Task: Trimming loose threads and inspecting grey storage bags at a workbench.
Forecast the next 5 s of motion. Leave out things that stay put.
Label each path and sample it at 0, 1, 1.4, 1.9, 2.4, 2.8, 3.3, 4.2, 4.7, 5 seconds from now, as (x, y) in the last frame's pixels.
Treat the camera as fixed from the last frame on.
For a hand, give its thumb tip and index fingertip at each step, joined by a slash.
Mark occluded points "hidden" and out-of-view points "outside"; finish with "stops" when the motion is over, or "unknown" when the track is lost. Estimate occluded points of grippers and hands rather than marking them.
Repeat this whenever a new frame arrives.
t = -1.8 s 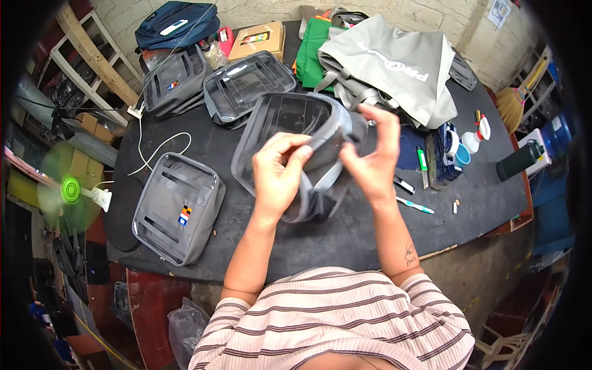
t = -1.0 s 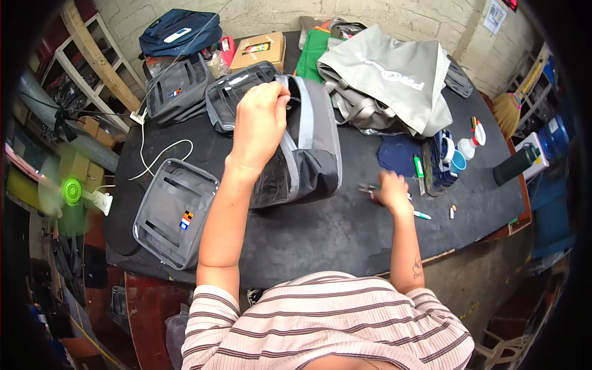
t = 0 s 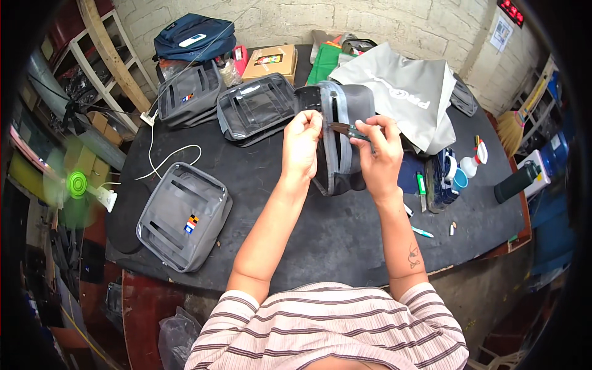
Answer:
grey storage bag with clear lid: (339, 137) (331, 154) (336, 151) (334, 165) (333, 161) (337, 145) (329, 141) (315, 197) (312, 217) (316, 212)
small green thread snips: (352, 131) (390, 152) (386, 170) (393, 179) (398, 155) (402, 174) hidden hidden (389, 204) (389, 204)
left hand: (318, 113)/(322, 116) (354, 181)/(329, 176) (315, 179)/(311, 175) (299, 171)/(287, 178) (292, 174)/(289, 154) (285, 186)/(280, 162) (309, 180)/(309, 172) (261, 156)/(257, 159) (337, 181)/(332, 182) (276, 118)/(282, 118)
right hand: (357, 141)/(359, 126) (360, 166)/(382, 137) (369, 165)/(381, 153) (367, 202)/(376, 179) (384, 161)/(387, 151) (382, 174)/(387, 164) (346, 181)/(355, 149) (415, 156)/(400, 159) (317, 193)/(312, 180) (305, 180)/(302, 164)

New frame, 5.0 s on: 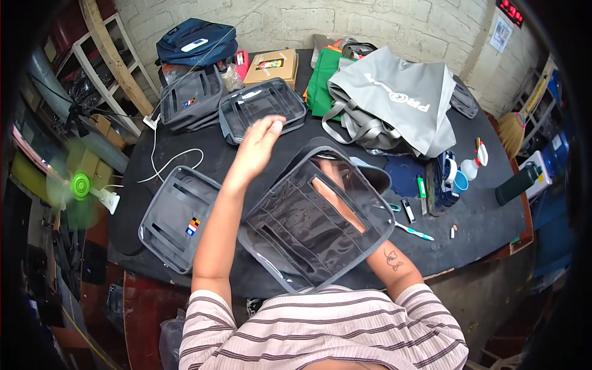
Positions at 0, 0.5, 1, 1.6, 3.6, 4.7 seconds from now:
grey storage bag with clear lid: (316, 215) (315, 219) (319, 211) (306, 210) (292, 217) (296, 211)
left hand: (279, 122)/(284, 122) (292, 166)/(305, 181) (343, 266)/(347, 231) (283, 161)/(280, 160) (265, 184)/(292, 180) (262, 174)/(282, 175)
right hand: (306, 183)/(304, 167) (318, 174)/(317, 164) (337, 173)/(337, 174) (316, 252)/(331, 249) (297, 168)/(302, 169) (311, 140)/(306, 150)

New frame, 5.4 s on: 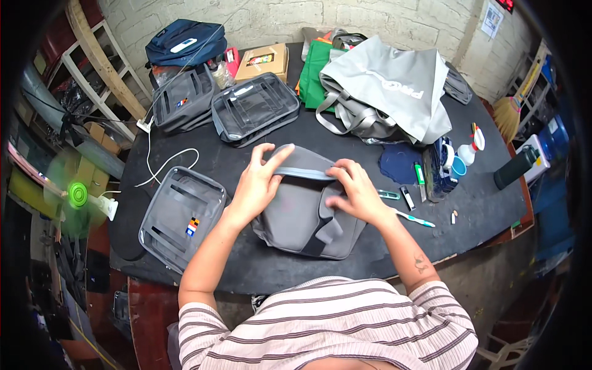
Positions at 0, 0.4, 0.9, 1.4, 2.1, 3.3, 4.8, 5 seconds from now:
grey storage bag with clear lid: (308, 203) (310, 235) (319, 227) (331, 232) (297, 240) (315, 204) (282, 194) (285, 181)
left hand: (279, 177)/(286, 146) (283, 198)/(284, 204) (274, 165)/(283, 172) (275, 178)/(287, 190) (299, 199)/(301, 202) (316, 202)/(315, 184) (309, 203)/(306, 174) (278, 193)/(283, 165)
right hand: (331, 198)/(334, 171) (333, 174)/(335, 190) (303, 190)/(294, 195) (349, 188)/(342, 187) (318, 197)/(317, 201) (342, 126)/(330, 138) (332, 203)/(329, 167) (329, 192)/(323, 162)

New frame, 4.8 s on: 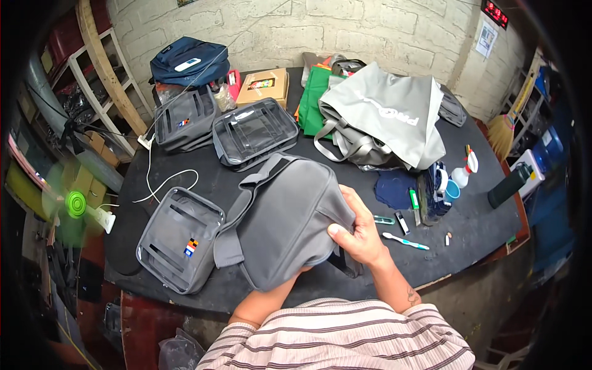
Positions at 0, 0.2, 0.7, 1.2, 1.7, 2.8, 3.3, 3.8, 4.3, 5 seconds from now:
grey storage bag with clear lid: (282, 220) (286, 208) (297, 220) (288, 230) (256, 223) (304, 179) (307, 195) (303, 205) (305, 205) (308, 200)
left hand: (308, 229)/(305, 201) (279, 219)/(284, 192) (290, 192)/(317, 185) (299, 189)/(330, 173) (270, 211)/(292, 193) (248, 182)/(255, 165) (286, 214)/(289, 198) (257, 217)/(262, 223) (244, 191)/(246, 210) (249, 191)/(256, 198)
right hand: (330, 230)/(328, 196) (328, 220)/(322, 191) (323, 151)/(332, 164) (310, 130)/(314, 149) (315, 194)/(318, 207) (355, 210)/(348, 210) (344, 206)/(342, 192) (357, 197)/(356, 197) (358, 178)/(360, 196) (356, 172)/(350, 175)

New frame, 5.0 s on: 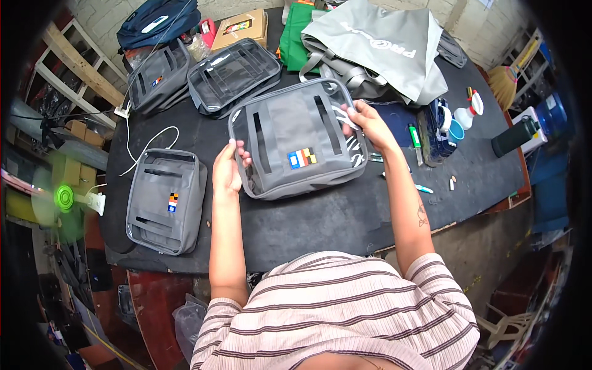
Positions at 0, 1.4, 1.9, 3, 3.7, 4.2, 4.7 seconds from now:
grey storage bag with clear lid: (298, 139) (303, 140) (304, 138) (304, 137) (286, 146) stops
small green thread snips: (376, 158) (376, 158) (393, 146) (321, 180) (357, 137) (343, 157) (330, 172)
left hand: (232, 137)/(240, 143) (308, 189)/(308, 182) (303, 188)/(304, 186) (307, 188)/(308, 186) (247, 165)/(252, 163) (253, 174)/(257, 171) (255, 175)/(259, 173)
right hand: (349, 105)/(343, 109) (401, 175)/(403, 173) (393, 152)/(393, 149) (325, 188)/(329, 181) (345, 140)/(355, 127) (344, 165)/(347, 160) (337, 176)/(337, 171)

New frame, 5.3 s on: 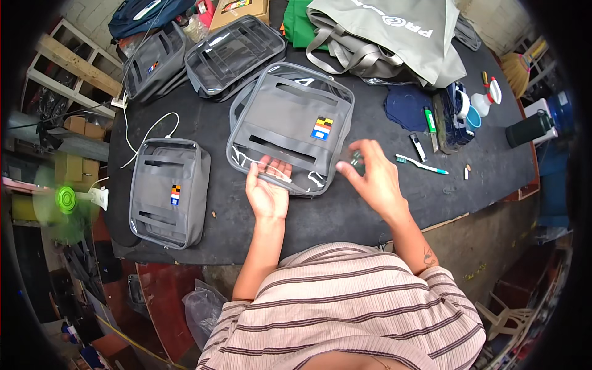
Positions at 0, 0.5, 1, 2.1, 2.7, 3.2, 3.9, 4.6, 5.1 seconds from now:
grey storage bag with clear lid: (291, 129) (290, 124) (289, 115) (286, 114) (294, 112) (294, 108) (293, 108) (292, 108) (279, 119)
small green thread snips: (356, 160) (356, 165) (360, 165) (322, 171) (348, 154) (370, 142) (363, 143) (358, 147) hidden
left hand: (253, 163)/(267, 155) (262, 149)/(267, 136) (318, 183)/(314, 171) (309, 171)/(308, 171) (236, 133)/(230, 130) (267, 137)/(261, 143) (273, 142)/(270, 147) (272, 142)/(268, 147) (270, 128)/(263, 117)
right hand: (342, 169)/(355, 155) (341, 167)/(341, 169) (348, 168)/(356, 156) (325, 176)/(333, 172) (334, 155)/(349, 135) (371, 147)/(374, 137) (363, 146)/(367, 137) (362, 149)/(365, 140) (340, 140)/(351, 97)

